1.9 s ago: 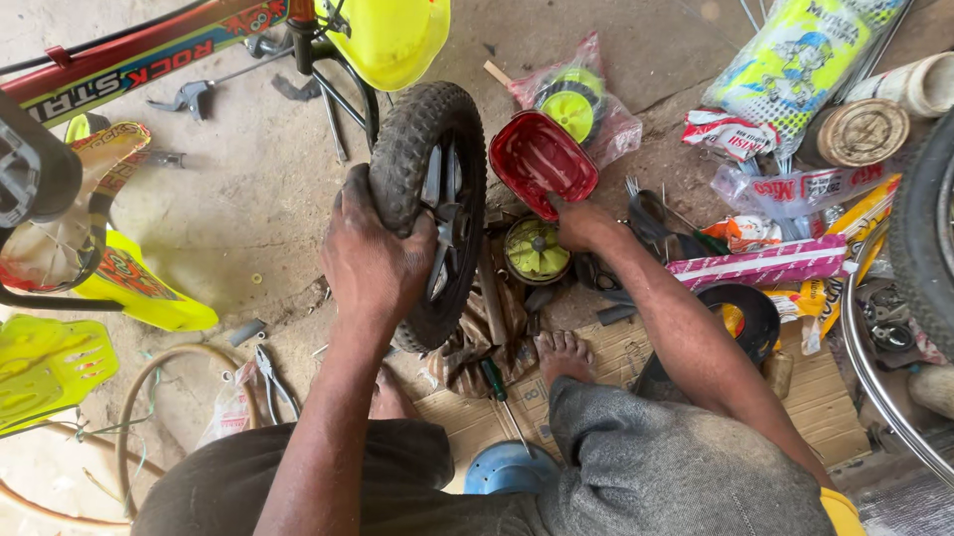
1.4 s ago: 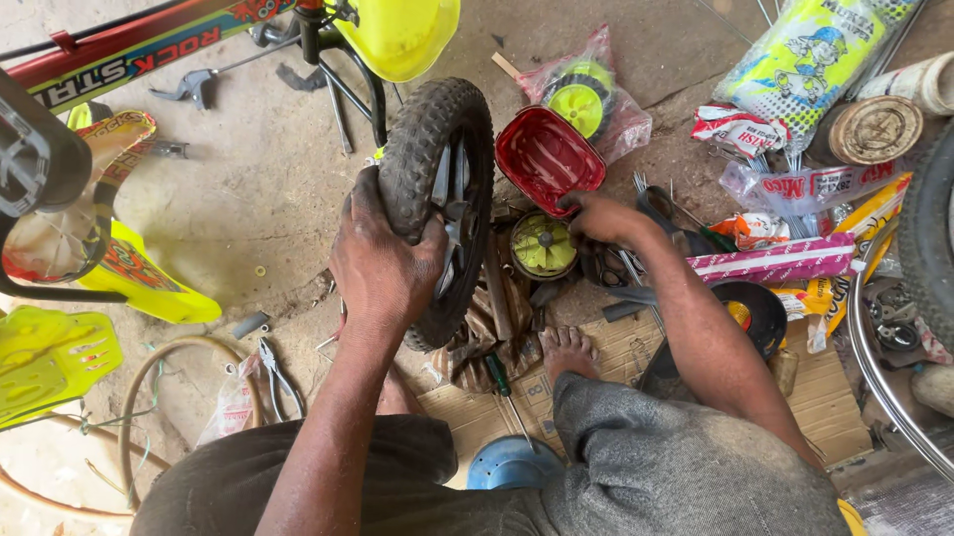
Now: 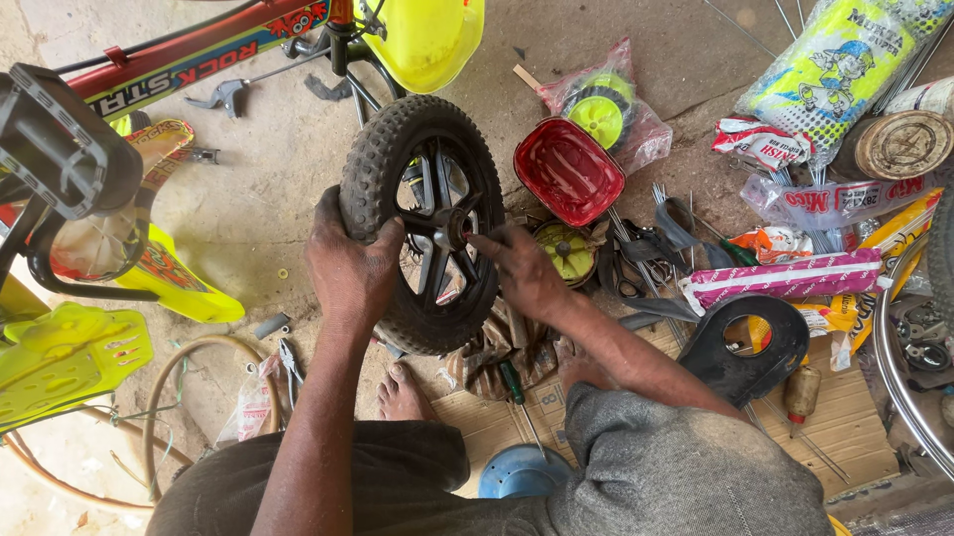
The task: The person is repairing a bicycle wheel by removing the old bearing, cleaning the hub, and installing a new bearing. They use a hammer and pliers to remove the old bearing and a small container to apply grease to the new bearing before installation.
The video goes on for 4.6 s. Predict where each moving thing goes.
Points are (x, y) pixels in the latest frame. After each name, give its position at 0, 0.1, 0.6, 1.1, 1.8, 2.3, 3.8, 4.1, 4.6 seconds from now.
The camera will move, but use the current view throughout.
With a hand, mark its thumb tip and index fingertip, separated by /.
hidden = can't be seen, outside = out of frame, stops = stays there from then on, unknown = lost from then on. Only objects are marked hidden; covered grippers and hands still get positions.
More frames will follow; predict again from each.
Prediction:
small black bicycle wheel: (426, 225) (426, 224) (428, 229) (445, 257) (462, 242) (461, 224) (453, 227) stops
left hand: (393, 221)/(343, 186) (393, 221)/(343, 187) (393, 239)/(338, 196) (443, 331)/(378, 281) (438, 290)/(367, 226) (449, 251)/(377, 203) (431, 237)/(362, 193) (428, 242)/(362, 192) (425, 244)/(362, 195)
right hand: (506, 255)/(475, 236) (502, 248)/(475, 233) (488, 284)/(475, 234) (488, 215)/(492, 204) (508, 250)/(512, 169) (602, 233)/(584, 191) (525, 265)/(502, 232) (523, 262)/(501, 246) (501, 277)/(488, 234)

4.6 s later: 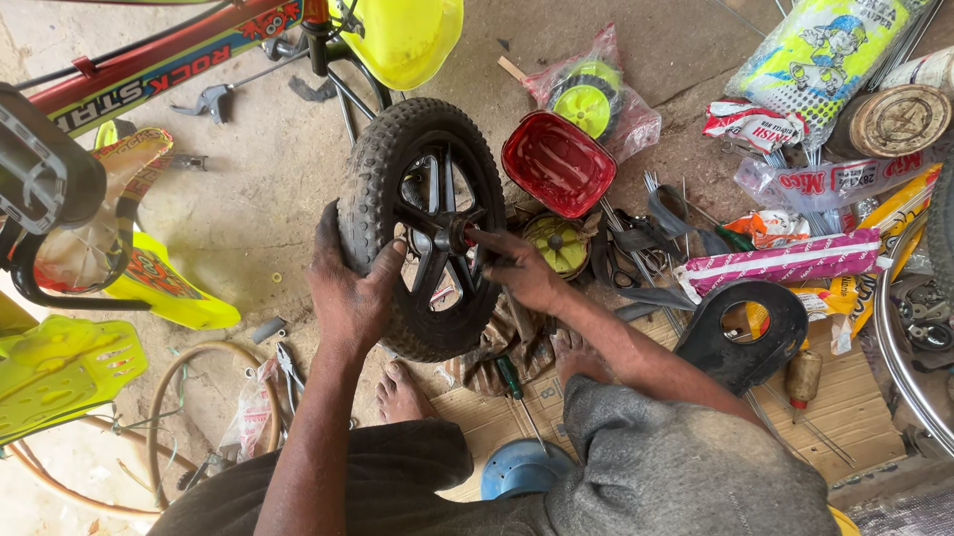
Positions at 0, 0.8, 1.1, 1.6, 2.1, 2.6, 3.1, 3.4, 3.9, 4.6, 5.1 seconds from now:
small black bicycle wheel: (426, 229) (427, 230) (426, 230) (424, 234) (428, 238) (426, 241) (445, 252) (420, 262) (413, 251) stops
left hand: (398, 246)/(333, 202) (403, 246)/(336, 205) (402, 247)/(337, 204) (401, 250)/(335, 209) (399, 253)/(338, 211) (405, 285)/(334, 239) (444, 364)/(360, 298) (383, 282)/(313, 253) (361, 254)/(308, 233) (366, 254)/(313, 229) (369, 260)/(306, 235)
right hand: (484, 275)/(468, 233) (492, 287)/(482, 231) (487, 296)/(483, 231) (491, 269)/(469, 237) (481, 287)/(469, 234) (501, 203)/(489, 206) (507, 194)/(520, 152) (473, 242)/(480, 172) (454, 306)/(456, 245) (467, 305)/(451, 279) (461, 302)/(451, 242)

